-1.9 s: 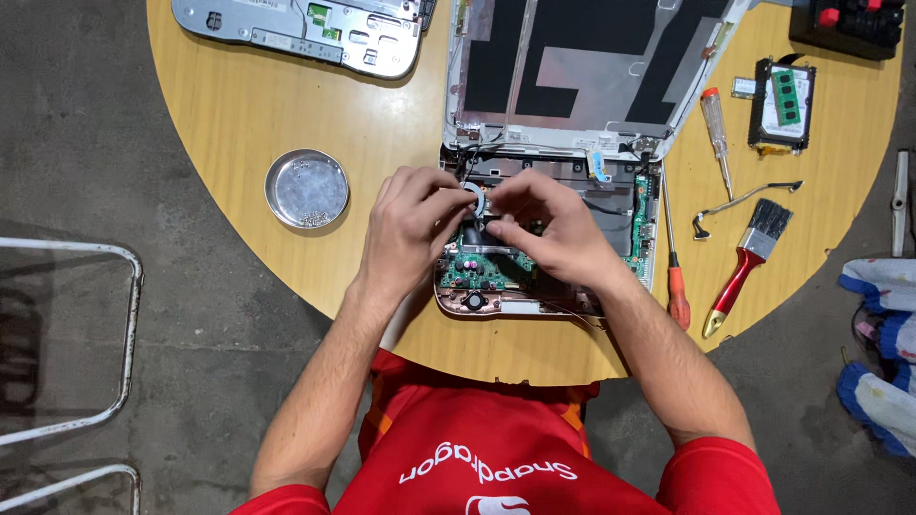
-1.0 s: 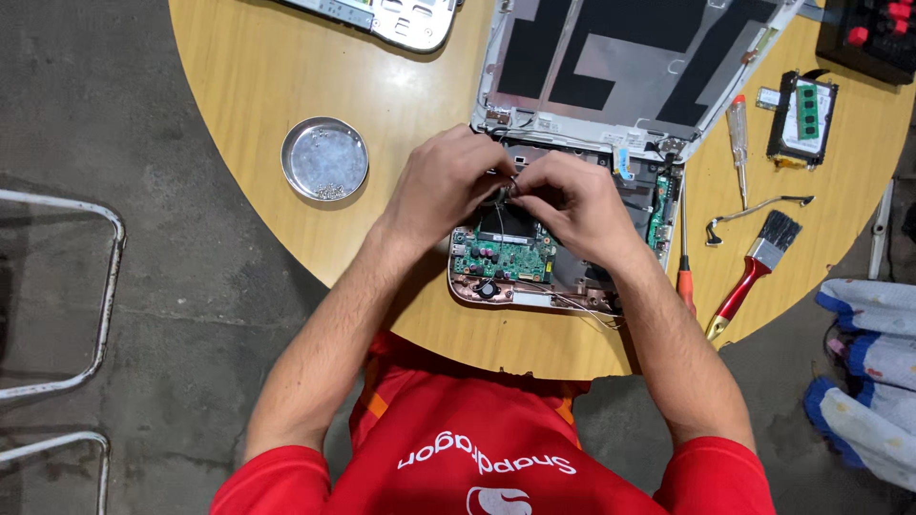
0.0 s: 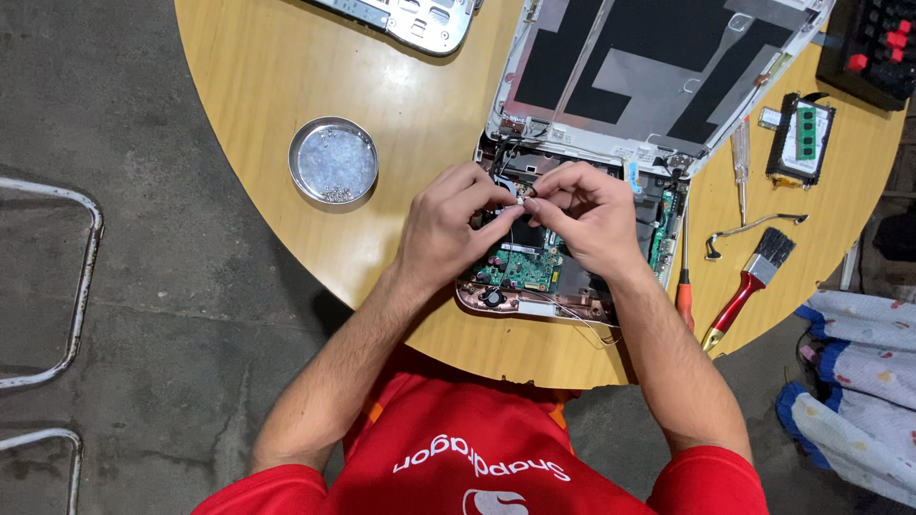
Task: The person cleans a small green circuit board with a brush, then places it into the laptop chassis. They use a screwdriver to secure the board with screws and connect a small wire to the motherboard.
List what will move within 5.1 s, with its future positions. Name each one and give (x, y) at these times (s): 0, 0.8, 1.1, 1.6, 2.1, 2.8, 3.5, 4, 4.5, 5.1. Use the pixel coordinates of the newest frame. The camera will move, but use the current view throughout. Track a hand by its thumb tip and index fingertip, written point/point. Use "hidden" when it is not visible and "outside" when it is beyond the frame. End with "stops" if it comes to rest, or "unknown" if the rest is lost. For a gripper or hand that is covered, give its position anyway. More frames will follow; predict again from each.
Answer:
left hand: (516, 207)/(516, 201) (522, 197)/(515, 196) (516, 200)/(518, 200) (476, 185)/(486, 175) (477, 188)/(484, 178) (480, 192)/(486, 178) unknown
right hand: (535, 202)/(542, 193) (526, 199)/(530, 201) (531, 203)/(524, 196) stops

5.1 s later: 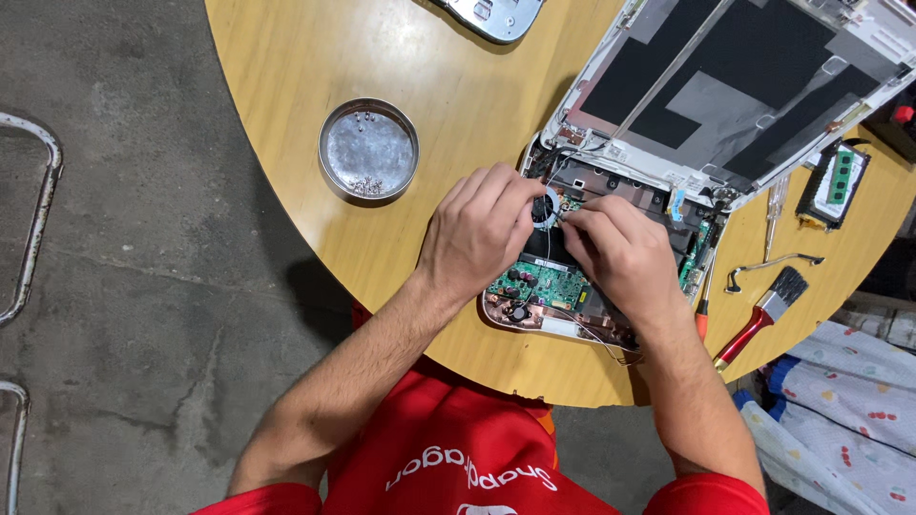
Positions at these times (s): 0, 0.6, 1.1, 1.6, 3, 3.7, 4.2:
left hand: (525, 197)/(538, 189) (525, 196)/(539, 190) (525, 197)/(542, 190) (534, 229)/(534, 208) (532, 214)/(526, 193) (532, 209)/(523, 196) (531, 207)/(520, 197)

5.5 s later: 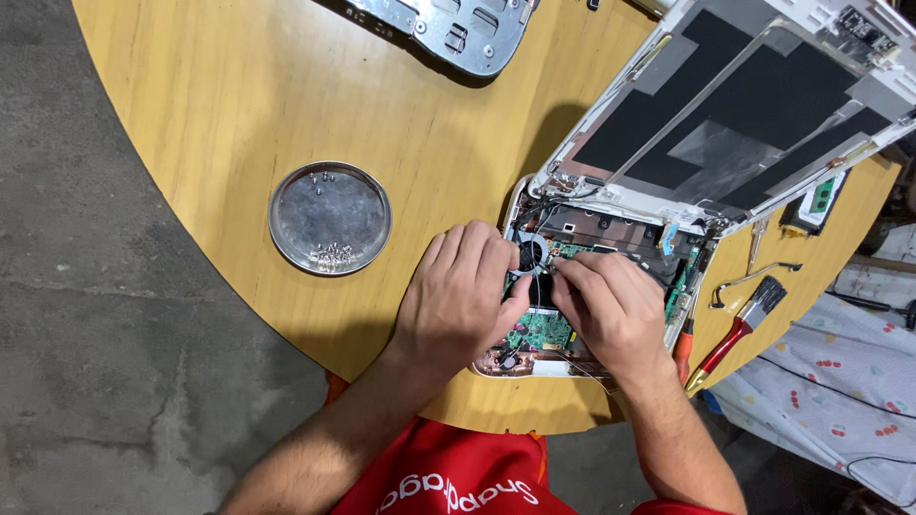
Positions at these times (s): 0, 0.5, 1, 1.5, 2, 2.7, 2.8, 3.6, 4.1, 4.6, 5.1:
thin fan wire with small white connector: (551, 266) (549, 265) (548, 263) (549, 265) (564, 281) (571, 289) (573, 289) (565, 287) (563, 284) (558, 279) (586, 272)
left hand: (520, 264)/(507, 268) (520, 264)/(506, 268) (519, 265)/(506, 267) (521, 272)/(509, 271) (545, 286)/(537, 280) (565, 295)/(559, 295) (571, 302)/(560, 299) (565, 293)/(561, 291) (581, 280)/(576, 266) (615, 177)/(593, 182) (578, 281)/(572, 269)
right hand: (558, 268)/(556, 265) (555, 269)/(558, 269) (558, 270)/(556, 266) (565, 272)/(557, 270) (571, 278)/(576, 282) (572, 287)/(577, 289) (572, 290)/(575, 291) (567, 283)/(566, 281) (567, 287)/(568, 288) (555, 284)/(565, 282) (584, 269)/(586, 271)

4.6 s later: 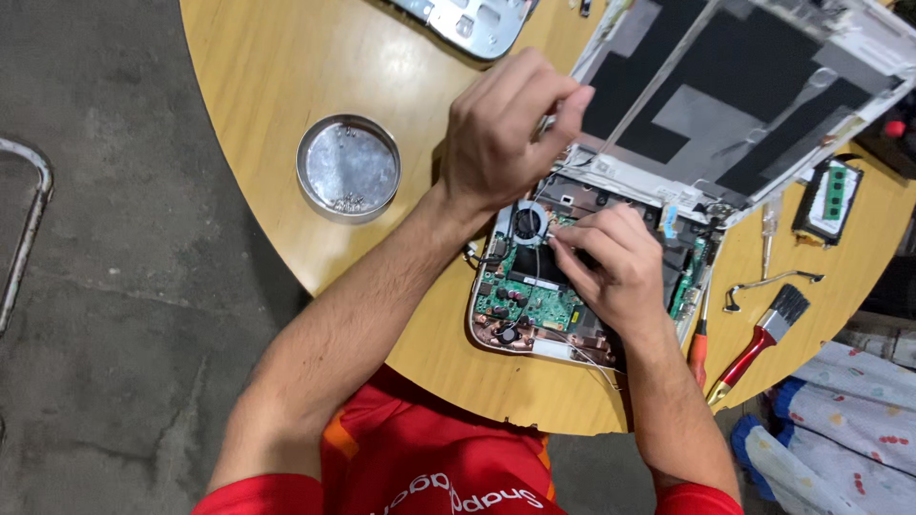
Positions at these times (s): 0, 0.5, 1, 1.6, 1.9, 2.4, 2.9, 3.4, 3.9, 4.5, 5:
thin fan wire with small white connector: (550, 233) (575, 224) (572, 219) (569, 220) (570, 220) (564, 244) (554, 240) (553, 251) (552, 238) (545, 241) (543, 231)
left hand: (580, 87)/(566, 102) (568, 233)/(561, 219) (560, 222)/(556, 217) (565, 220)/(550, 219) (568, 228)/(556, 219) (559, 263)/(553, 252) (543, 241)/(546, 235) (539, 245)/(538, 241) (543, 235)/(542, 230) (537, 234)/(534, 237) (535, 221)/(538, 227)
right hand: (547, 239)/(556, 237) (574, 221)/(575, 221) (576, 223)/(577, 217) (562, 231)/(566, 230) (560, 223)/(574, 208) (569, 244)/(573, 228) (555, 249)/(559, 235) (556, 258)/(554, 245) (561, 239)/(560, 234) (553, 242)/(555, 240) (553, 233)/(551, 229)

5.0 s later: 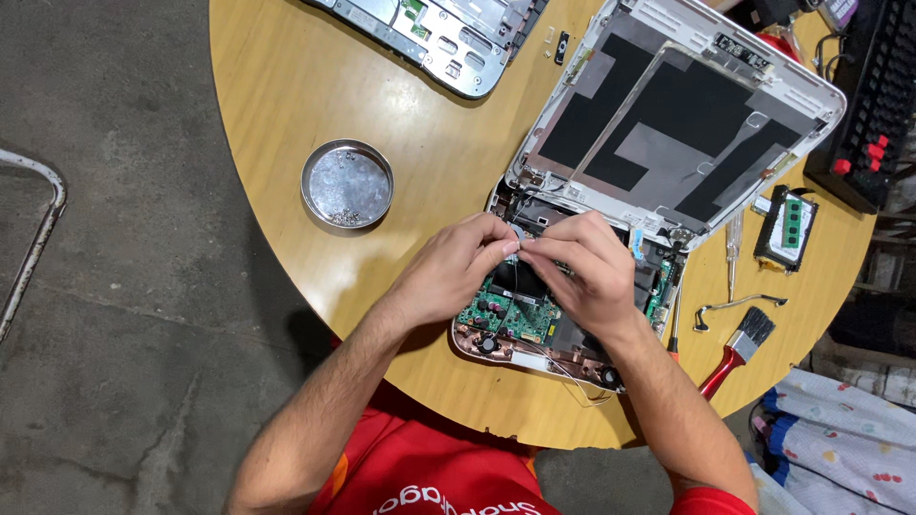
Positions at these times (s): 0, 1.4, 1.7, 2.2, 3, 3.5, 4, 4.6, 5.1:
left hand: (511, 239)/(515, 245) (514, 133)/(513, 129) (512, 132)/(510, 128) (524, 140)/(527, 133) (526, 140)/(528, 147) stops
right hand: (525, 249)/(523, 245) (528, 249)/(540, 244) (526, 247)/(541, 246) (541, 251)/(540, 256) (544, 247)/(545, 249) (534, 250)/(542, 247) (550, 254)/(551, 248) (535, 253)/(540, 249) (548, 248)/(548, 244)

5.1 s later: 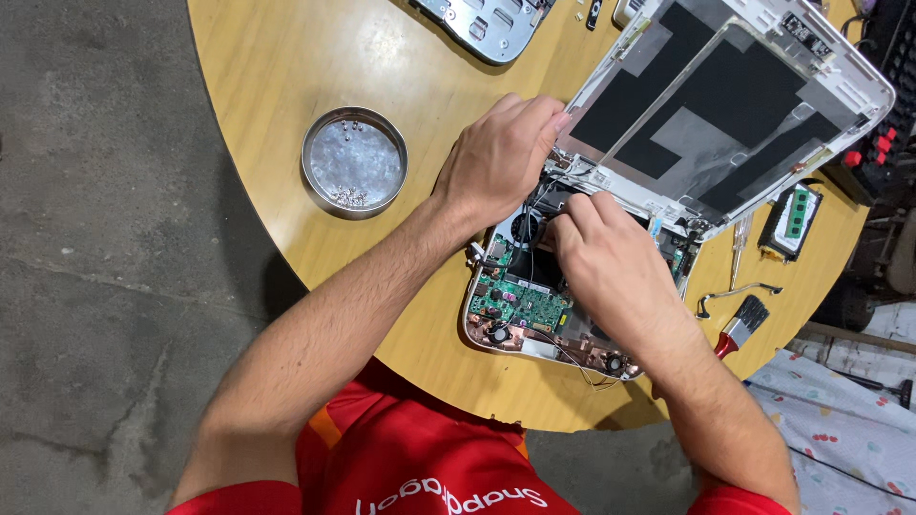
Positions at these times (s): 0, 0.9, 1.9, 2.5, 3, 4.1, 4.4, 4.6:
thin fan wire with small white connector: (545, 240) (547, 239) hidden (547, 238) (547, 239) (589, 232) stops
left hand: (556, 121)/(557, 127) (563, 119)/(553, 124) (564, 120)/(554, 125) (567, 119)/(554, 123) (565, 119)/(555, 122) (584, 217)/(574, 216) (578, 237)/(576, 231) (582, 232)/(582, 227)
right hand: (567, 238)/(568, 234) (567, 235)/(568, 229) (569, 234)/(570, 239) (569, 235)/(568, 227) (559, 239)/(565, 231) (594, 233)/(590, 226) (592, 233)/(596, 233) (592, 235)/(610, 219)

